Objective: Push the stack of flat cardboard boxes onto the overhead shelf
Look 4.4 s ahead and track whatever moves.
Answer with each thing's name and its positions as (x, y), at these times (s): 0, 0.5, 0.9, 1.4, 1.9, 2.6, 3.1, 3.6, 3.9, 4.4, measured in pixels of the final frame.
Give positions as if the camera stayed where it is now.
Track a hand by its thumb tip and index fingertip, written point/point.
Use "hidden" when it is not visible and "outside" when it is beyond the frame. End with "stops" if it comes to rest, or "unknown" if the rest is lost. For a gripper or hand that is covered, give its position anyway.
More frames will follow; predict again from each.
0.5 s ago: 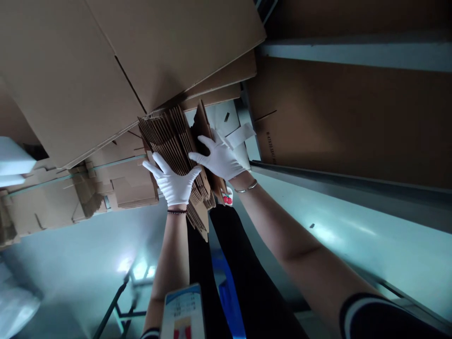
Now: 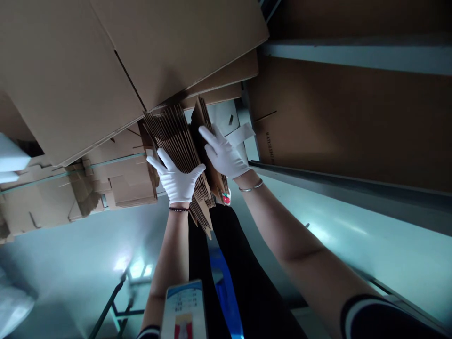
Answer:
right hand: (200, 147)/(198, 130) (198, 146)/(196, 131) (189, 153)/(194, 135) (199, 147)/(195, 127) (194, 149)/(193, 132) (194, 149)/(190, 136) (189, 154)/(186, 142) (186, 156)/(186, 148) (187, 156)/(187, 147) (191, 155)/(187, 150)

